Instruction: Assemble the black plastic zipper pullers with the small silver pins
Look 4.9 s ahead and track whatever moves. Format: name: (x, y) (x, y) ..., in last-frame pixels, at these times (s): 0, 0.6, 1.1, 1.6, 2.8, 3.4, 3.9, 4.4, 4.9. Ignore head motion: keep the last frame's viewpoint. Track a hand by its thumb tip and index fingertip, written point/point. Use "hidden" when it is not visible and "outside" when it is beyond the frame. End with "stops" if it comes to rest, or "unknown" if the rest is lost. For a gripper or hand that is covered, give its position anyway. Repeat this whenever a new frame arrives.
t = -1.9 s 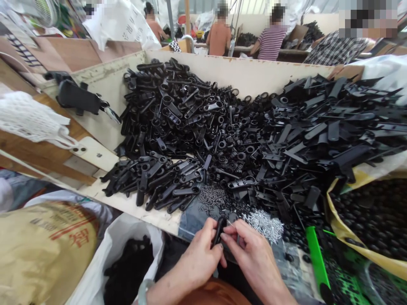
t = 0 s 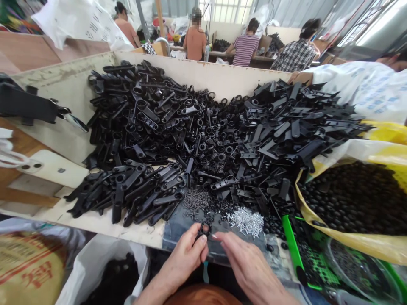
black plastic zipper puller: (202, 235) (204, 233) (200, 233) (195, 228) (200, 227) (200, 224) (196, 223) (141, 189) hidden
thin metal pick tool: hidden hidden hidden hidden (222, 214) (220, 220) (223, 218) (232, 207) (205, 171)
left hand: (211, 232)/(209, 234) (210, 231)/(209, 235) (208, 232)/(206, 235) (205, 227)/(200, 226) (196, 222)/(196, 208) (202, 222)/(203, 211) (199, 221)/(200, 220) (138, 194)/(141, 181) (149, 191)/(153, 181)
right hand: (227, 244)/(214, 238) (220, 244)/(205, 240) (221, 249)/(209, 245) (218, 241)/(210, 246) (205, 223)/(204, 227) (203, 223)/(207, 229) (207, 219)/(205, 219) (218, 209)/(216, 209) (206, 175)/(203, 173)

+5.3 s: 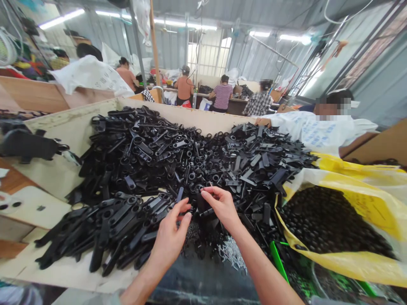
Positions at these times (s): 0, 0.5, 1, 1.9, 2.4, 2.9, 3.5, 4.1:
black plastic zipper puller: (200, 203) (184, 223) (189, 261) (196, 279) (201, 300) (197, 304) (183, 294) (179, 300)
thin metal pick tool: (212, 186) (202, 200) hidden hidden outside (223, 283) (203, 263) hidden
left hand: (191, 214)/(189, 201) (191, 217)/(185, 208) (198, 256)/(200, 237) (199, 288)/(204, 273) outside outside/(213, 289) (189, 304)/(188, 276) (192, 303)/(177, 283)
right hand: (203, 191)/(200, 192) (205, 206)/(202, 205) (201, 238)/(196, 238) (212, 279)/(199, 268) outside/(203, 293) outside/(205, 275) (189, 274)/(185, 272) (184, 286)/(179, 277)

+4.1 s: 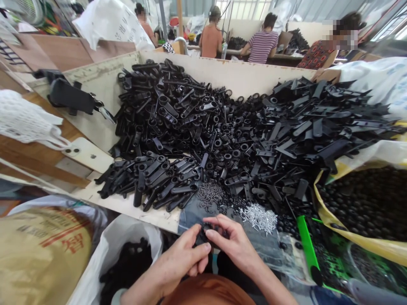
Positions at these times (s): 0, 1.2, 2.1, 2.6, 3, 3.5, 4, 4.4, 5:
black plastic zipper puller: (202, 237) (209, 214) (216, 211) (198, 214) (201, 219) (200, 219) (205, 225) (207, 225) (212, 226)
thin metal pick tool: hidden (244, 221) (225, 209) (228, 224) (228, 227) (229, 226) (233, 231) (234, 231) (238, 233)
left hand: (214, 242)/(198, 226) (207, 214)/(207, 215) (210, 213)/(214, 216) (215, 211)/(211, 220) (214, 220)/(212, 224) (217, 217)/(214, 226) (222, 228)/(217, 233) (223, 222)/(219, 229) (225, 223)/(222, 229)
right hand: (207, 229)/(202, 223) (235, 218)/(230, 221) (225, 214)/(222, 218) (219, 218)/(215, 221) (219, 225)/(219, 229) (224, 223)/(219, 226) (222, 228)/(222, 234) (228, 227)/(222, 226) (230, 230)/(225, 226)

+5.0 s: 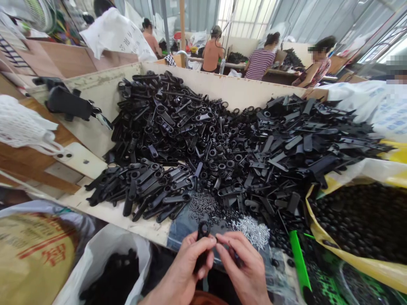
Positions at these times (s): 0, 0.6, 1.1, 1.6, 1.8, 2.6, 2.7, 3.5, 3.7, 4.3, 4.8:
thin metal pick tool: (228, 248) (224, 244) (223, 245) (219, 245) hidden hidden hidden hidden hidden hidden hidden
left hand: (216, 238)/(212, 244) (213, 253)/(216, 237) (213, 249)/(209, 230) (211, 241)/(215, 239) (209, 237)/(209, 236) (206, 235)/(205, 233) (206, 235)/(205, 233) (205, 239)/(205, 244) stops
right hand: (220, 245)/(215, 240) (215, 240)/(211, 237) (213, 238)/(210, 248) (214, 237)/(207, 241) (212, 238)/(205, 239) (219, 250)/(207, 248) (218, 249)/(206, 249) (213, 248)/(211, 260) (213, 249)/(210, 259) (219, 261)/(208, 250) (215, 256)/(205, 258)

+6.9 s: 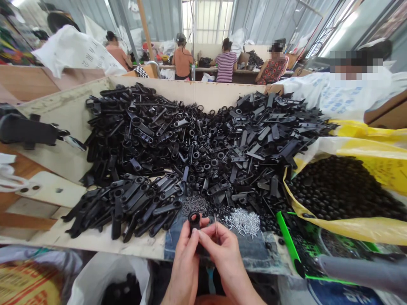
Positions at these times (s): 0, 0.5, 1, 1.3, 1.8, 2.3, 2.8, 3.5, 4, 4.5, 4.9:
black plastic zipper puller: (195, 230) (197, 229) (110, 232) (114, 217) hidden hidden hidden hidden hidden hidden hidden
black plastic zipper puller: hidden hidden hidden hidden hidden (185, 190) (199, 177) (189, 224) (196, 246) (200, 262) (203, 264)
thin metal pick tool: hidden hidden hidden (208, 179) (221, 179) (201, 188) (202, 184) (203, 178) hidden hidden hidden
left hand: (196, 226)/(199, 217) (194, 230)/(194, 220) (155, 208)/(159, 195) (161, 188)/(167, 183) (191, 179)/(192, 184) (184, 198)/(184, 186) (203, 176)/(202, 169) (188, 207)/(198, 205) (200, 231)/(204, 225) (207, 258)/(216, 252) (211, 269)/(218, 270)
right hand: (197, 230)/(201, 240) (197, 230)/(207, 239) (198, 219)/(196, 220) (208, 184)/(206, 181) (219, 185)/(215, 187) (203, 194)/(200, 189) (215, 172)/(210, 168) (209, 182)/(206, 183) (206, 226)/(196, 228) (212, 236)/(207, 241) (212, 253)/(206, 259)

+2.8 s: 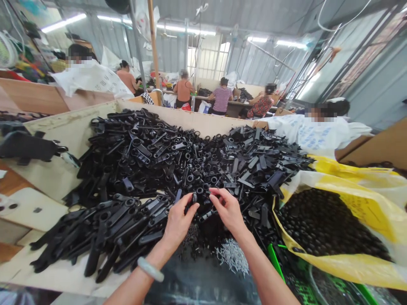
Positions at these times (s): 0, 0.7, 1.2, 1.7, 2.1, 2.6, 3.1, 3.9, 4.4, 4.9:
black plastic zipper puller: (192, 202) (178, 257) (184, 286) outside outside outside (178, 304) outside (176, 291) (186, 260)
thin metal pick tool: (195, 209) (197, 203) hidden hidden hidden hidden (204, 276) (203, 281) (200, 270) (198, 261)
left hand: (197, 202)/(196, 194) (179, 236)/(189, 234) (189, 266)/(194, 259) (195, 303)/(205, 294) outside outside outside/(188, 295) outside/(179, 292) (188, 293)/(182, 286) (183, 264)/(187, 264)
right hand: (208, 197)/(204, 193) (202, 207)/(199, 209) (197, 261)/(186, 263) (202, 273)/(196, 279) (201, 295)/(194, 304) (196, 303)/(195, 295) (187, 283)/(182, 283) (186, 297)/(180, 284) (194, 282)/(189, 271) (197, 258)/(196, 267)

